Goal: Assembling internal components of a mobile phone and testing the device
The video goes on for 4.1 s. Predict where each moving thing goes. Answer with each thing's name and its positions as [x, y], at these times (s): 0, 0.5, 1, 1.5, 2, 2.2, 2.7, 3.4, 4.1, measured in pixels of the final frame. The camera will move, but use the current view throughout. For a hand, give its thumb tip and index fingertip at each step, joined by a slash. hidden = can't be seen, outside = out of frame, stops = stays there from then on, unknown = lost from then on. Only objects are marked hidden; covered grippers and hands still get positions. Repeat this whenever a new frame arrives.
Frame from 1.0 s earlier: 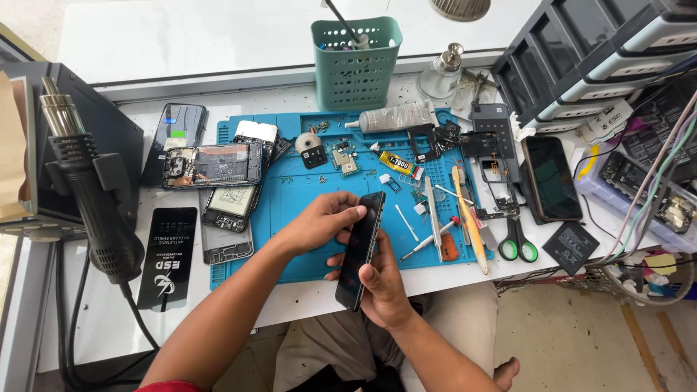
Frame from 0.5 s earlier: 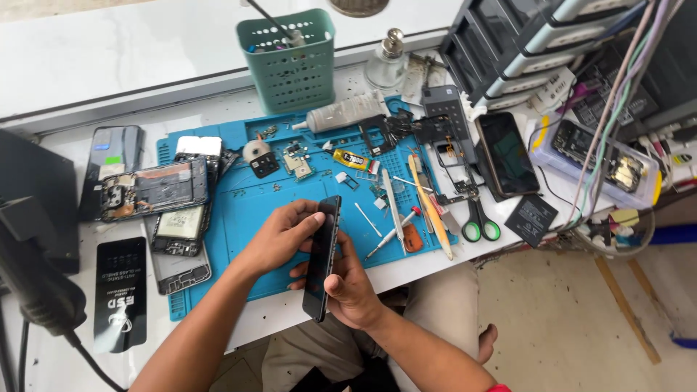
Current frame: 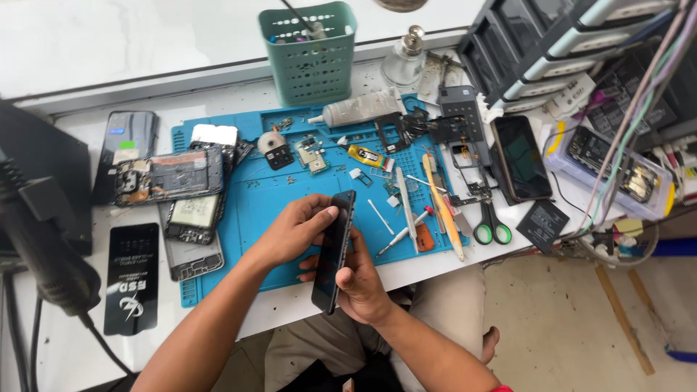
black smartphone with open back: [333, 252] [331, 254] [328, 256] [333, 255] [334, 251] [324, 251] [314, 233] [310, 238] [311, 238]
left hand: [335, 209]/[343, 208] [331, 216]/[336, 212] [325, 215]/[331, 218] [334, 224]/[339, 219] [351, 264]/[339, 217] [328, 261]/[326, 230] [305, 228]/[303, 236] [312, 223]/[302, 220] [315, 222]/[305, 214]
right hand: [345, 276]/[333, 225] [341, 273]/[329, 229] [335, 276]/[326, 230] [346, 278]/[333, 227] [340, 277]/[344, 228] [333, 272]/[346, 227] [329, 275]/[345, 225] [316, 285]/[315, 250] [317, 282]/[317, 251]

